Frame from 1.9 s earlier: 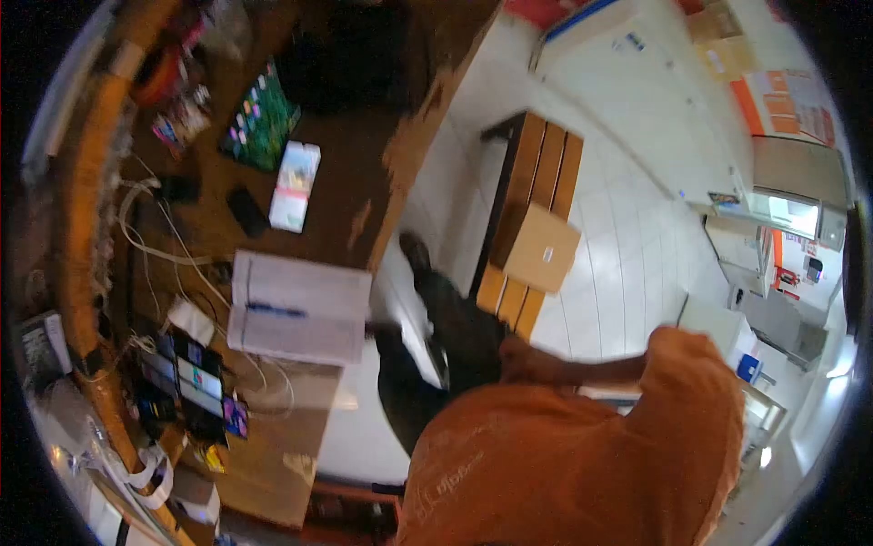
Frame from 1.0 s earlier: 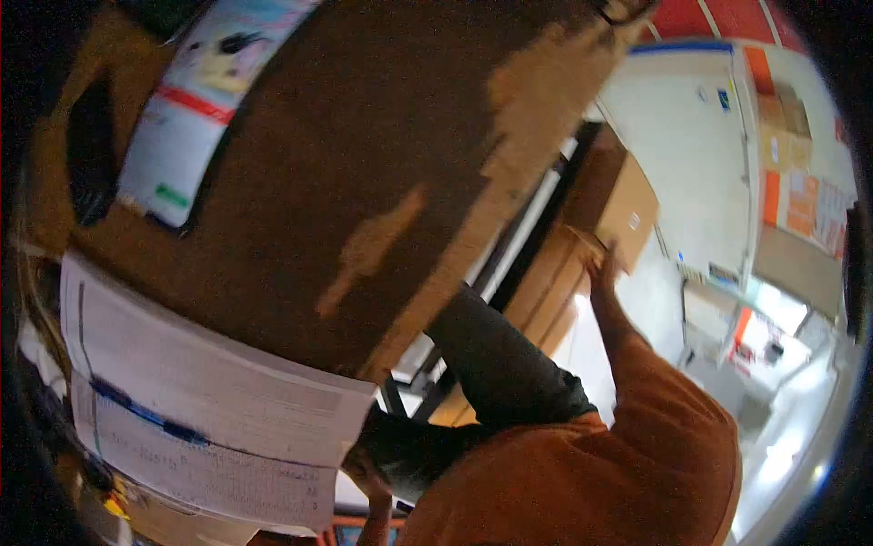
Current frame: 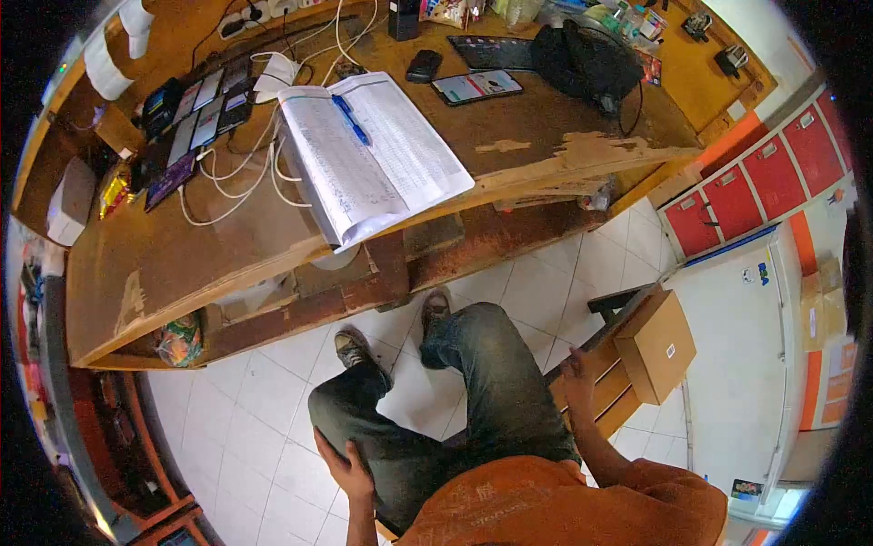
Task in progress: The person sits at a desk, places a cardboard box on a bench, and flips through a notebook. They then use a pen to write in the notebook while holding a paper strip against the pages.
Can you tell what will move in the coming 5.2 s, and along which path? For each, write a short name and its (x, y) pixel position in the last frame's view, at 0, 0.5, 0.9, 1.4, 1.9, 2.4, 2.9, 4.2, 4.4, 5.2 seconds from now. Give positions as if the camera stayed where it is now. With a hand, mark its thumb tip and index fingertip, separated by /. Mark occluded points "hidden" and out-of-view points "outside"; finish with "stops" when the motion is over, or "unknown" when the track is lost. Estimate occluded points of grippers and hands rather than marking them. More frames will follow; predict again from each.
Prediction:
ledger notebook with clear cover: (375, 157) (375, 157) (375, 157) (375, 157) (375, 157) (375, 157) (356, 160) (344, 176) stops
blue pen: (351, 120) (351, 120) (351, 120) (351, 120) (351, 120) (351, 120) (349, 115) hidden hidden (324, 111)
left hand: (348, 442)/(317, 428) (311, 382)/(285, 367) (297, 329)/(272, 317) (304, 364)/(271, 347) (221, 399)/(214, 377) (263, 129)/(267, 114) (303, 117)/(294, 93) unknown
right hand: (561, 365)/(571, 350) (524, 188)/(521, 166) (510, 130)/(518, 112) (503, 132)/(510, 115) (502, 135)/(509, 119) (368, 89)/(364, 75) (347, 113)/(327, 84) (331, 97)/(338, 90) (330, 109)/(335, 103) (345, 113)/(346, 102)

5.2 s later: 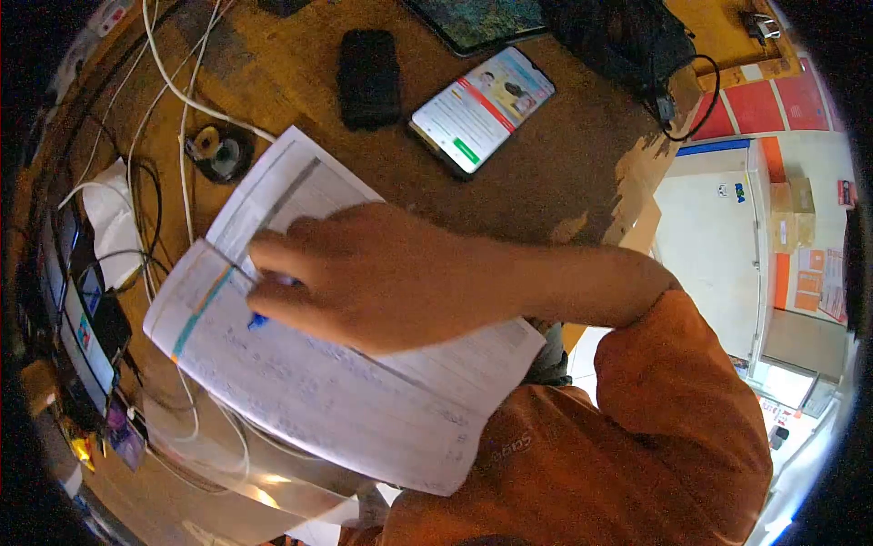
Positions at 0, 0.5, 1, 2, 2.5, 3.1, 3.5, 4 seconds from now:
ledger notebook with clear cover: (348, 358) (348, 358) (348, 358) (361, 344) (350, 336) (366, 372) (360, 385) (373, 350)
blue pen: (259, 321) (249, 308) (261, 305) (304, 230) (354, 250) (340, 244) (363, 374) (342, 295)
right hand: (308, 321)/(291, 292) (302, 318)/(275, 276) (314, 313)/(277, 275) (311, 250)/(278, 229) (338, 245)/(282, 224) (342, 233)/(277, 216) (357, 400)/(259, 364) (327, 327)/(244, 303)

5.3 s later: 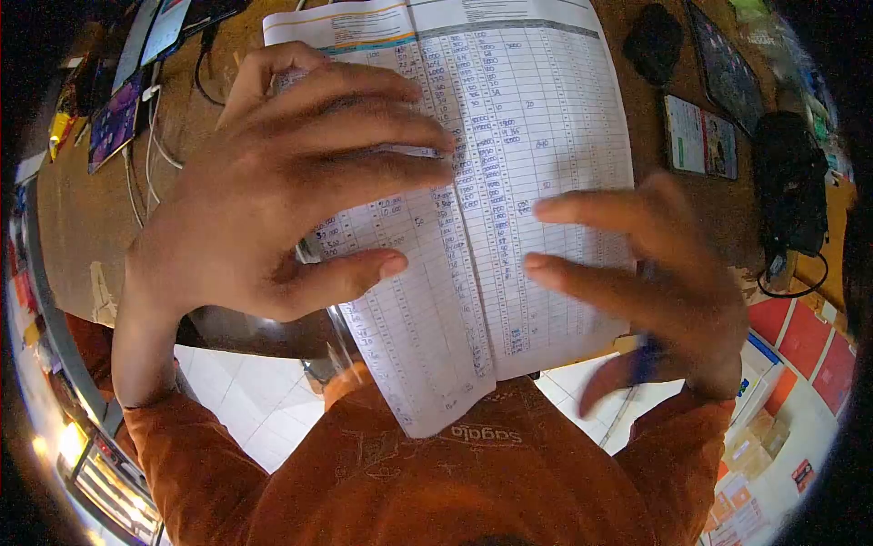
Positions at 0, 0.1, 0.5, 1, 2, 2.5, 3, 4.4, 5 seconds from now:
ledger notebook with clear cover: (464, 218) (464, 212) (461, 200) (460, 195) (462, 197) (463, 203) (460, 194) (458, 184) (458, 184)
blue pen: (645, 358) (776, 328) (648, 95) (613, 153) (609, 158) (465, 376) (463, 371) stops
left hand: (375, 271)/(415, 171) (358, 251)/(421, 174) (357, 244)/(420, 176) (360, 248)/(414, 176) (351, 246)/(412, 173) (353, 245)/(414, 174) (349, 245)/(418, 175) (349, 191)/(401, 98) (352, 189)/(402, 95)
right hand: (584, 404)/(551, 252) (657, 421)/(606, 232) (771, 148)/(605, 85) (637, 124)/(556, 126) (631, 137)/(549, 143) (473, 406)/(494, 358) (472, 400)/(490, 360) (471, 405)/(500, 365) (475, 398)/(497, 363)

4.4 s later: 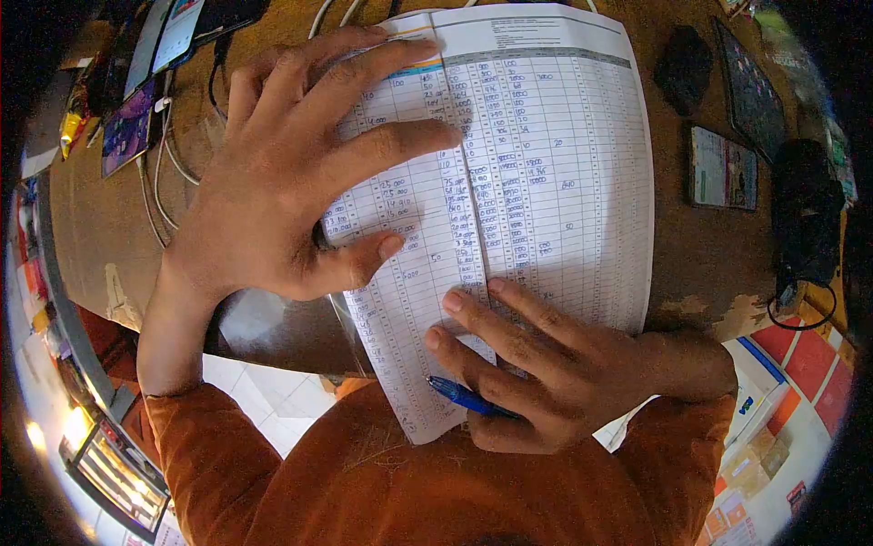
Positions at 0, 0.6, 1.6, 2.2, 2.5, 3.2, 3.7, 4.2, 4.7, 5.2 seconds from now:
ledger notebook with clear cover: (480, 225) (481, 225) (474, 222) (464, 222) (461, 219) (456, 217) (469, 217) stops
blue pen: (471, 400) (473, 398) (473, 397) (539, 297) (520, 294) (522, 292) (536, 289) (514, 322) (454, 375) (479, 354)
left hand: (372, 228)/(425, 133) (375, 227)/(426, 130) (338, 202)/(406, 133) (348, 195)/(415, 129) (344, 196)/(418, 132) (338, 201)/(398, 89) (336, 203)/(394, 91) (324, 193)/(374, 72) (325, 194)/(323, 59) (329, 200)/(321, 60)
right hand: (479, 431)/(510, 394) (484, 425)/(506, 392) (476, 428)/(506, 390) (497, 376)/(530, 321) (486, 362)/(509, 312) (488, 362)/(512, 315) (487, 363)/(519, 306) (485, 401)/(507, 346) (465, 424)/(465, 392) (487, 430)/(470, 382)

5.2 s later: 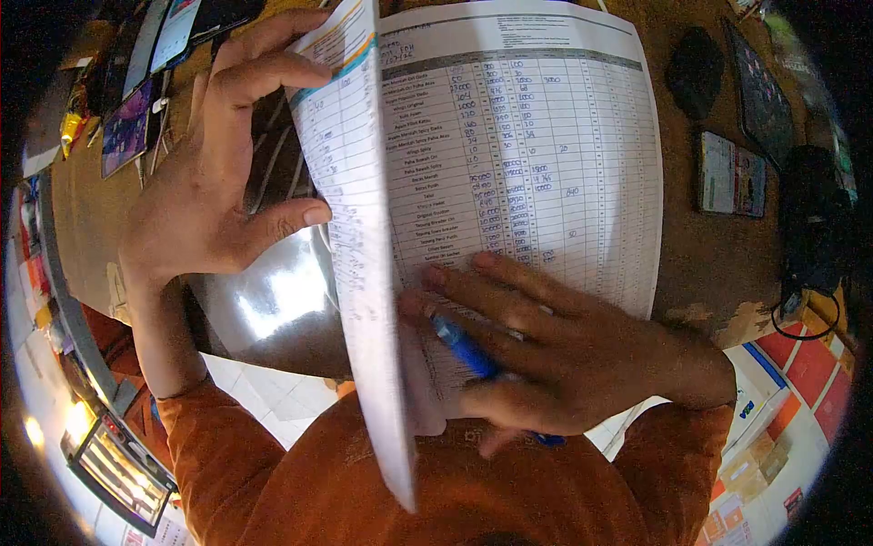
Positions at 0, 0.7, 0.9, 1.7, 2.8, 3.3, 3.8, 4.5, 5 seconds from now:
ledger notebook with clear cover: (464, 225) (468, 256) (468, 258) (511, 237) (504, 231) (519, 235) (475, 233) (472, 243) (475, 250)
blue pen: (477, 362) (665, 231) (658, 230) (721, 238) (719, 234) (724, 239) (503, 340) (505, 453) (503, 423)
left hand: (326, 206)/(314, 63) (352, 212)/(322, 29) (357, 223)/(328, 24) (347, 211)/(370, 175) (328, 241)/(380, 229) (325, 239)/(380, 230) (358, 391)/(381, 269) (352, 324)/(366, 249) (353, 300)/(379, 246)
right hand: (484, 438)/(467, 391) (550, 218)/(618, 194) (542, 214)/(610, 193) (626, 202)/(690, 197) (624, 200)/(686, 194) (630, 205)/(688, 204) (456, 422)/(490, 381) (476, 433)/(515, 429) (477, 443)/(503, 420)

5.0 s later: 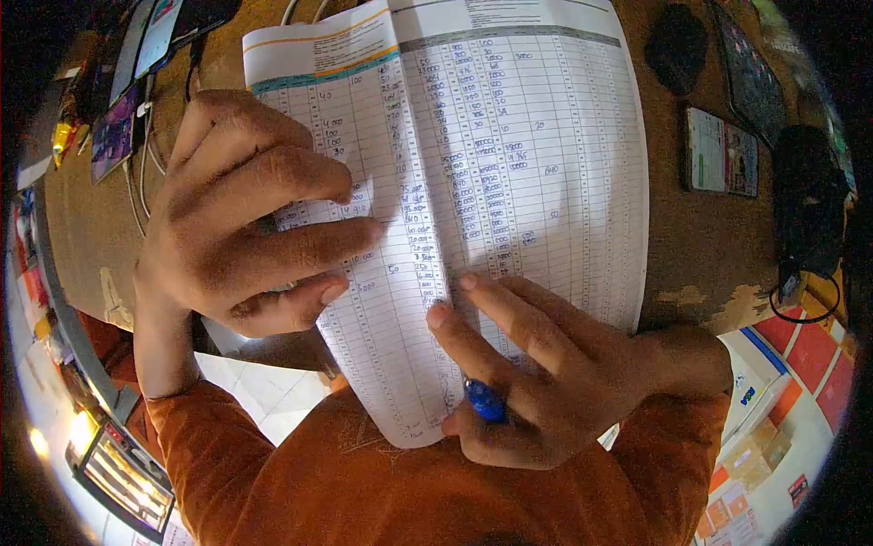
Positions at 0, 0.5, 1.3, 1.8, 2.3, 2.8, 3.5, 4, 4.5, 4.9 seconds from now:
ledger notebook with clear cover: (447, 225) (446, 229) (471, 229) (455, 227) (464, 224) (468, 219) (471, 215) (480, 214) (476, 216) (470, 214)
blue pen: (484, 401) (571, 442) (519, 375) (475, 381) (489, 363) (494, 353) (483, 353) (492, 347) (484, 338) (477, 342)
left hand: (329, 277)/(353, 224) (305, 356)/(294, 194) (344, 246)/(356, 185) (343, 245)/(378, 194) (352, 239)/(378, 150) (359, 213)/(401, 132) (346, 189)/(415, 128) (370, 205)/(434, 137) (362, 169)/(426, 117) (358, 183)/(417, 130)
right hand: (460, 423)/(484, 397) (488, 436)/(541, 433) (485, 403)/(515, 395) (470, 404)/(481, 382) (482, 387)/(496, 376) (487, 384)/(497, 373) (479, 388)/(481, 374) (490, 384)/(490, 371) (485, 391)/(496, 369) (475, 388)/(483, 363)

